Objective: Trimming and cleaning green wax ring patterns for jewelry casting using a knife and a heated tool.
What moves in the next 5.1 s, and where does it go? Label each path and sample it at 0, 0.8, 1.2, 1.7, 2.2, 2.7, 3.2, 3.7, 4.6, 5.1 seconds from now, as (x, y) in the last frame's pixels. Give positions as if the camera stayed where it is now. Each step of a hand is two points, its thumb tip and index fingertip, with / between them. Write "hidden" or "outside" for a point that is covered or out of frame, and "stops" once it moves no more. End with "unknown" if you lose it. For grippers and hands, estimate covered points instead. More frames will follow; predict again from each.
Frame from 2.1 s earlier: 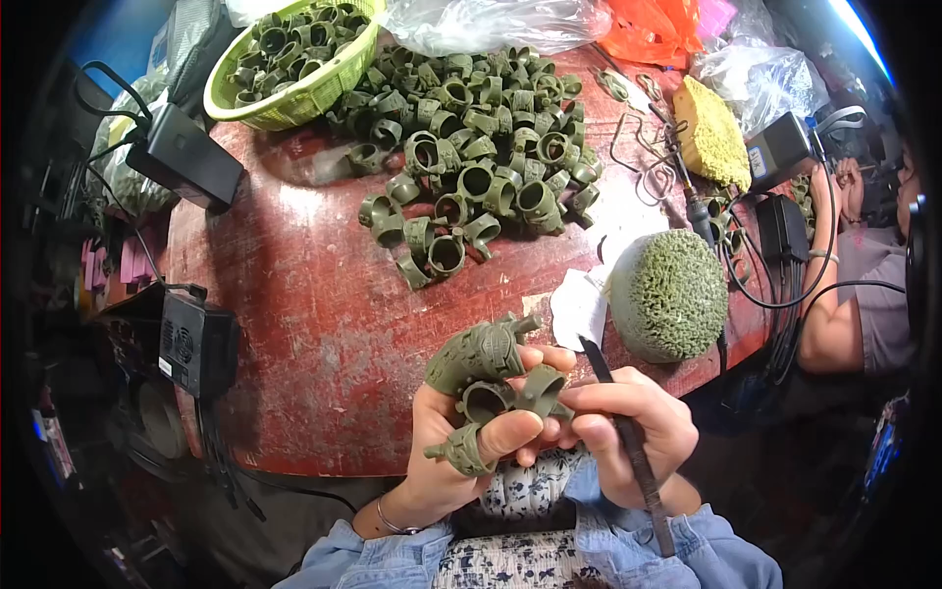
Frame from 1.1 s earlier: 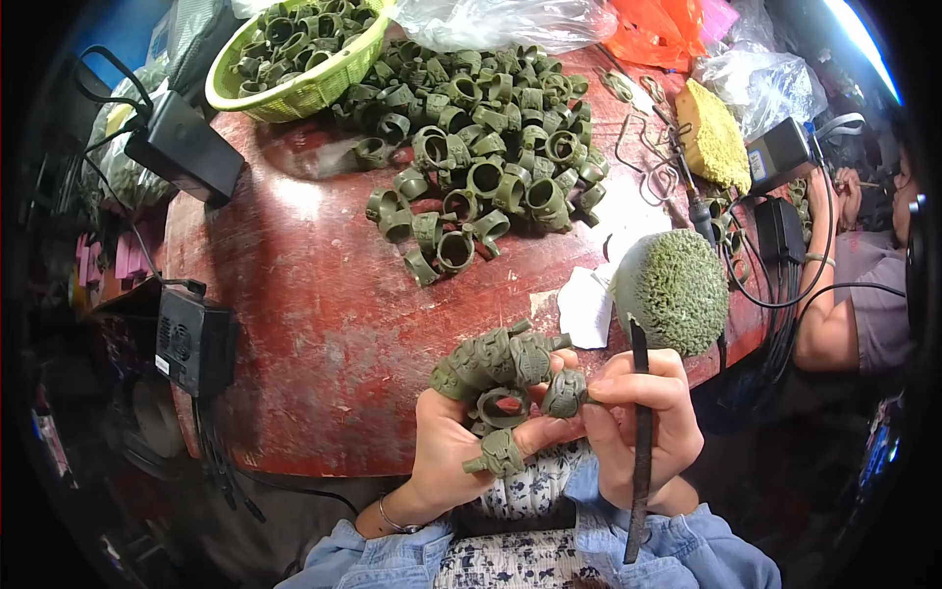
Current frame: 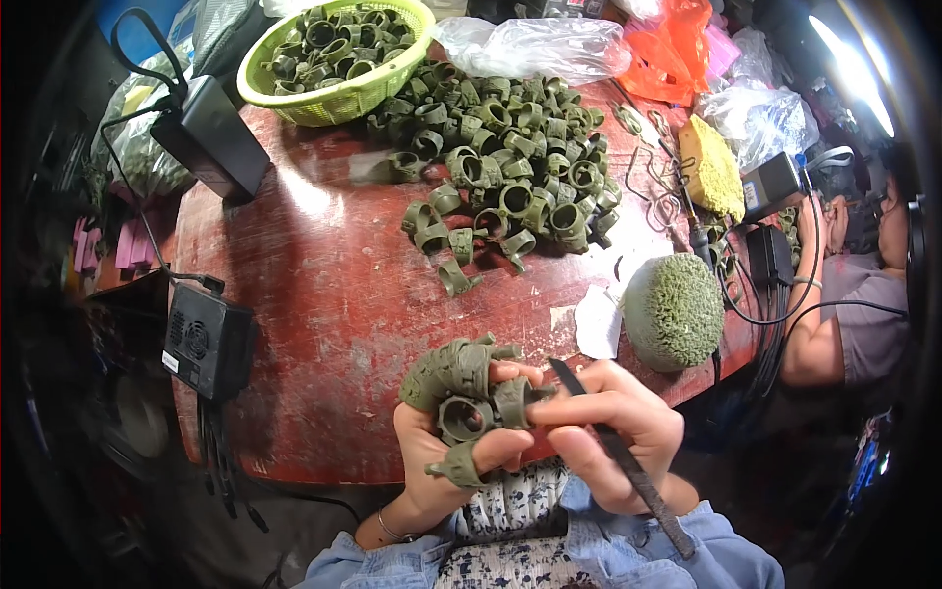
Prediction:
flat metal carving knife: (620, 454) (693, 422) (658, 434) (658, 434) (630, 357) (604, 368) (719, 446) (708, 445) (673, 448) (682, 435)
bunch of green wax rings: (453, 395) (493, 397) (511, 401) (511, 393) (454, 373) (443, 367) (492, 380) (521, 389) (538, 393) (537, 388)
green wax ring pattern: (514, 402) (553, 413) (585, 410) (587, 400) (491, 374) hidden hidden hidden hidden hidden
green wax ring pattern: (517, 246) (517, 246) (517, 246) (517, 246) (517, 246) (544, 318) (556, 396) (588, 406) (603, 401) (621, 403)
left hand: (528, 448)/(498, 366) (540, 427)/(538, 376) (582, 450)/(568, 372) (597, 437)/(556, 366) (489, 413)/(480, 327) (488, 395)/(471, 320) (545, 420)/(521, 338) (580, 435)/(552, 355) (608, 424)/(561, 356) (609, 428)/(583, 354)
right hand: (542, 438)/(541, 403) (616, 432)/(608, 410) (592, 421)/(605, 387) (594, 413)/(620, 391) (587, 287)/(578, 265) (563, 310)/(553, 281) (646, 421)/(645, 369) (615, 446)/(618, 415) (607, 421)/(610, 402) (625, 408)/(652, 384)

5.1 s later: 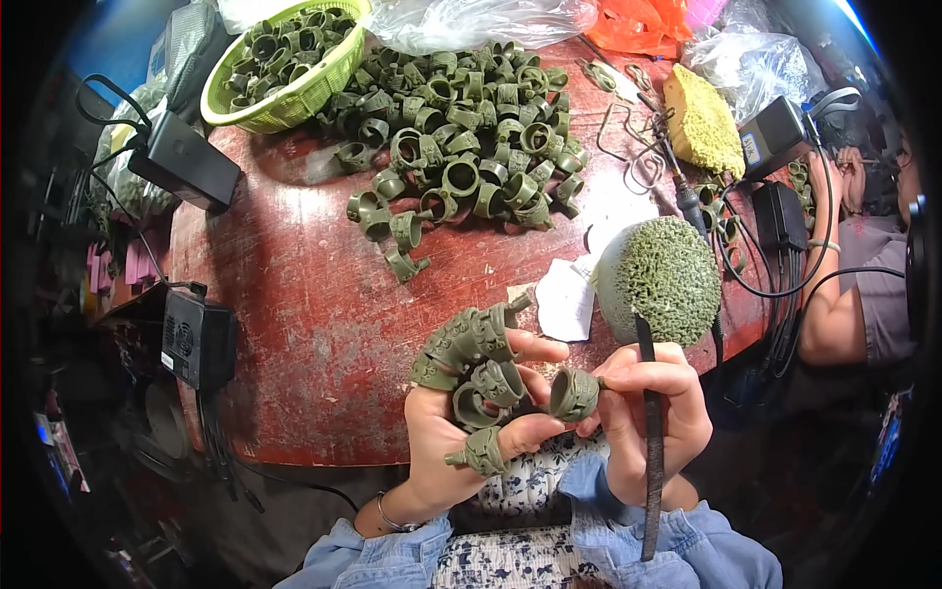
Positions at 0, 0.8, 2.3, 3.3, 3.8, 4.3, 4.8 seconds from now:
flat metal carving knife: (653, 434) (660, 422) (654, 423) (752, 319) (598, 279) (632, 411) (686, 462)
bunch of green wax rings: (474, 375) (488, 369) (478, 414) (494, 344) (451, 344) (441, 371) (447, 391)
green wax ring pattern: (574, 395) (580, 386) (575, 424) hidden hidden hidden hidden
green wax ring pattern: hidden hidden hidden hidden (563, 217) (514, 389) (526, 407)
left hand: (558, 423)/(528, 338) (568, 417)/(524, 329) (566, 468)/(534, 384) (545, 388)/(527, 305) (499, 386)/(486, 309) (501, 414)/(483, 335) (509, 443)/(487, 357)
right hand: (588, 398)/(615, 373) (599, 386)/(623, 360) (578, 440)/(602, 386) (745, 246)/(749, 233) (594, 224)/(582, 205) (589, 384)/(576, 333) (588, 456)/(577, 422)

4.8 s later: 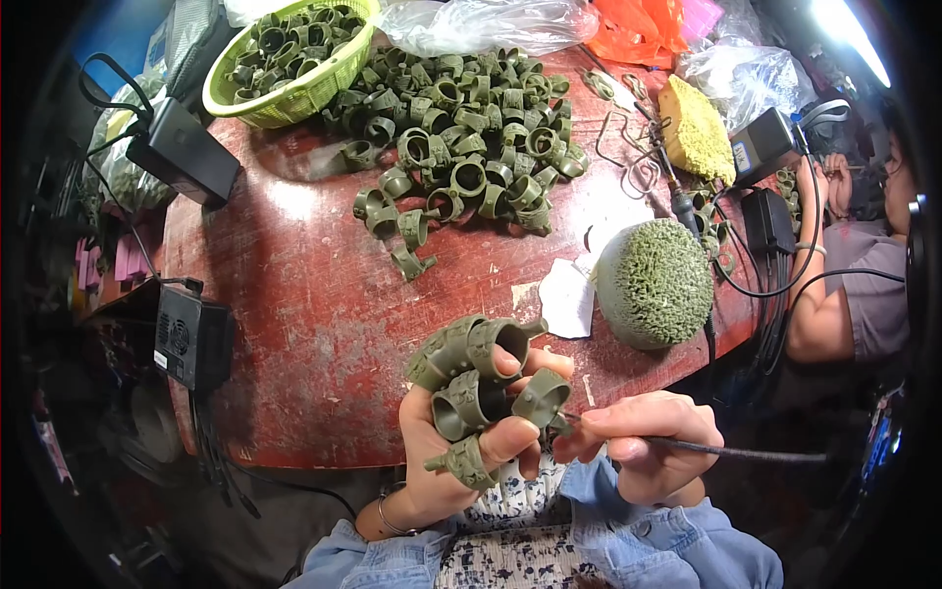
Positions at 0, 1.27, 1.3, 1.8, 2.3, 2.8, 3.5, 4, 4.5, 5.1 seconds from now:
flat metal carving knife: (695, 446) (645, 443) (644, 442) (649, 432) (661, 446) (629, 426) (623, 431) (622, 451) (656, 381) (692, 232)
bunch of green wax rings: (464, 386) (469, 382) (468, 381) (466, 375) (465, 378) (258, 55) (264, 47) hidden hidden hidden
green wax ring pattern: (542, 399) (552, 390) (553, 387) (565, 390) (574, 386) hidden hidden hidden hidden hidden
green wax ring pattern: (411, 265) (411, 265) (411, 265) (411, 265) (411, 265) (411, 265) (411, 265) (411, 265) (458, 260) (538, 207)
left hand: (527, 435)/(501, 352) (540, 431)/(515, 352) (541, 428)/(514, 352) (548, 423)/(515, 346) (562, 423)/(523, 334) (289, 53)/(274, 61) (273, 58)/(245, 65) (372, 198)/(364, 203) (459, 281)/(456, 241) (541, 245)/(527, 158)
right hand: (601, 446)/(589, 413) (571, 426)/(581, 383) (572, 421)/(584, 384) (582, 395)/(613, 378) (587, 402)/(615, 393) (571, 388)/(571, 377) (568, 398)/(562, 389) (572, 412)/(562, 380) (558, 321)/(536, 285) (580, 200)/(567, 143)

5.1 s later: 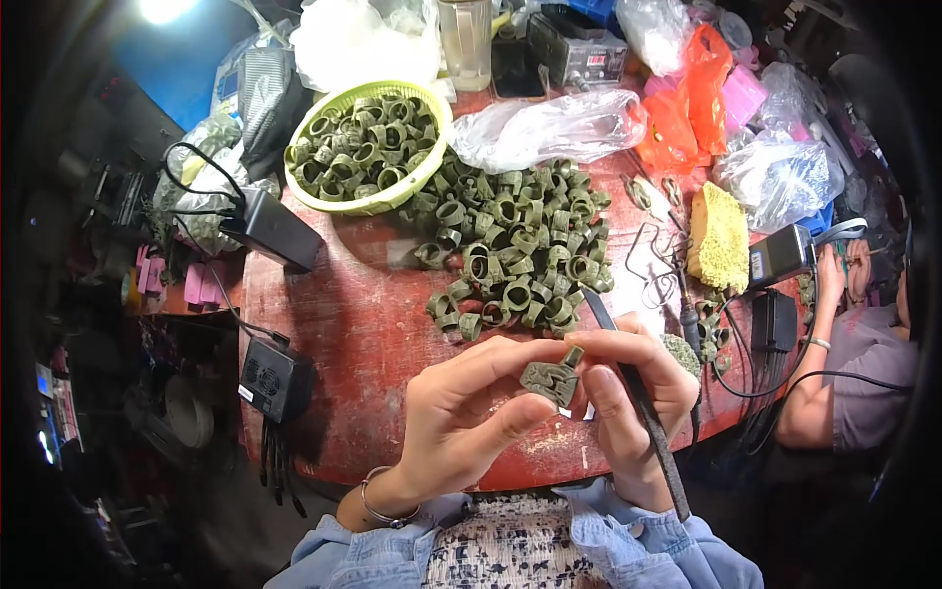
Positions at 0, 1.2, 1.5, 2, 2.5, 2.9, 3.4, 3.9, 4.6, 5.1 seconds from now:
flat metal carving knife: (642, 401) (618, 370) (638, 360) (632, 369) (634, 362) (629, 378) (646, 383) (667, 336) (693, 356) (761, 391)
green wax ring pattern: (549, 383) (509, 332) (508, 324) (509, 332) (508, 331) (507, 330) (515, 332) (555, 398) (572, 423) (611, 446)
heated wax soldering pen: (689, 318) (689, 318) (689, 318) (689, 318) (689, 318) (689, 318) (689, 318) (689, 318) (691, 309) (753, 317)
left hand: (548, 400)/(552, 337) (519, 362)/(512, 300) (517, 344)/(507, 301) (510, 352)/(509, 305) (518, 362)/(516, 309) (523, 354)/(509, 307) (527, 364)/(512, 310) (552, 412)/(554, 361) (584, 440)/(593, 402) (619, 459)/(618, 420)
right hand: (580, 369)/(578, 334) (564, 360)/(566, 322) (586, 371)/(568, 353) (569, 377)/(572, 351) (566, 382)/(560, 363) (562, 376)/(569, 354) (554, 376)/(558, 348) (564, 341)/(551, 340) (688, 320)/(704, 312) (747, 328)/(752, 321)

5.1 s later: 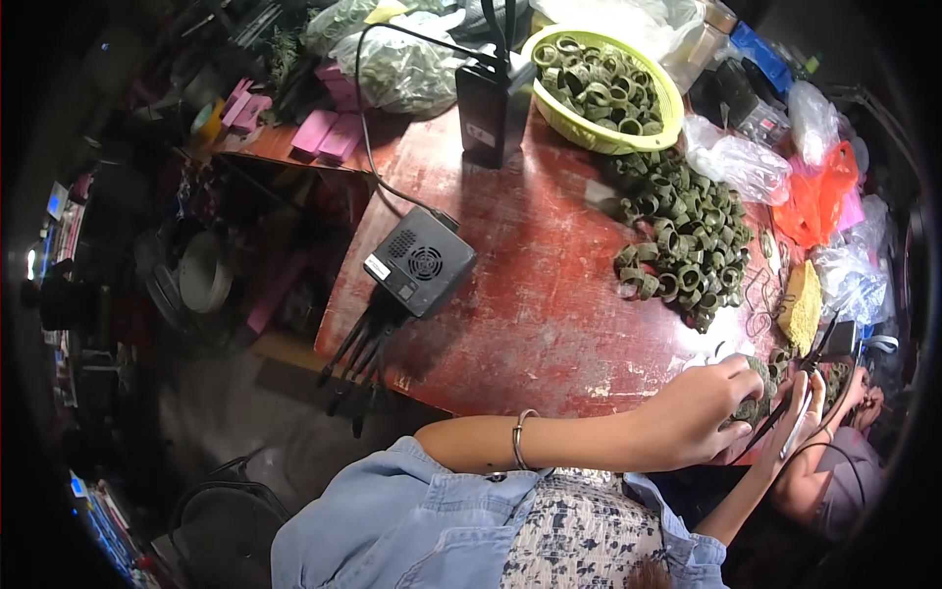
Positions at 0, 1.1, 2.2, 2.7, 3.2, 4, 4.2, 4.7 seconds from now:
flat metal carving knife: (795, 427) (683, 478) (681, 474) (681, 475) (680, 476) (726, 470) (768, 423) (777, 377)
green wax ring pattern: (748, 409) (640, 384) hidden hidden hidden (630, 386) (627, 387) (663, 380)
heated wax soldering pen: (810, 364) (664, 438) (655, 437) (655, 438) (654, 439) (710, 429) (782, 360) (769, 341)
left hand: (739, 427)/(751, 391) (637, 401)/(638, 364) unknown
right hand: (801, 372)/(805, 369) (640, 454)/(675, 455) (636, 449)/(675, 451) unknown

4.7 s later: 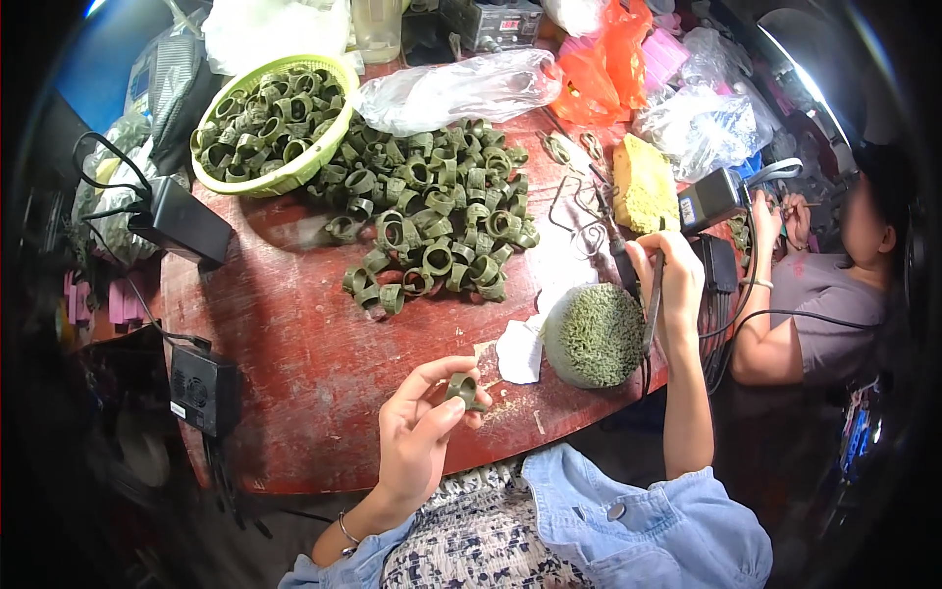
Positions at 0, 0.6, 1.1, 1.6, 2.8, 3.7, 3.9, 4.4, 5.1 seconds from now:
flat metal carving knife: (655, 292) (551, 335) (517, 397) (548, 346) (561, 308) (560, 321) (572, 330) (561, 350) (531, 311)
green wax ring pattern: (462, 392) (388, 385) (423, 353) hidden (369, 322) (383, 332) (387, 336) stops
green wax ring pattern: hidden (480, 358) (480, 337) (480, 315) (421, 300) (440, 322) (444, 322) (439, 311) (449, 304)
left hand: (457, 400)/(468, 362) (412, 342)/(428, 339) (485, 326)/(477, 329) (489, 342)/(480, 283) (386, 285)/(420, 289) (415, 311)/(437, 296) (431, 319)/(444, 301) (436, 319)/(438, 289) (451, 326)/(435, 264)
right hand: (635, 246)/(648, 246) (509, 289)/(500, 262) (515, 376)/(499, 347) (476, 314)/(482, 264) (480, 332)/(473, 311) (481, 329)/(475, 317) (474, 332)/(472, 312) (475, 363)/(469, 336) (471, 301)/(471, 278)

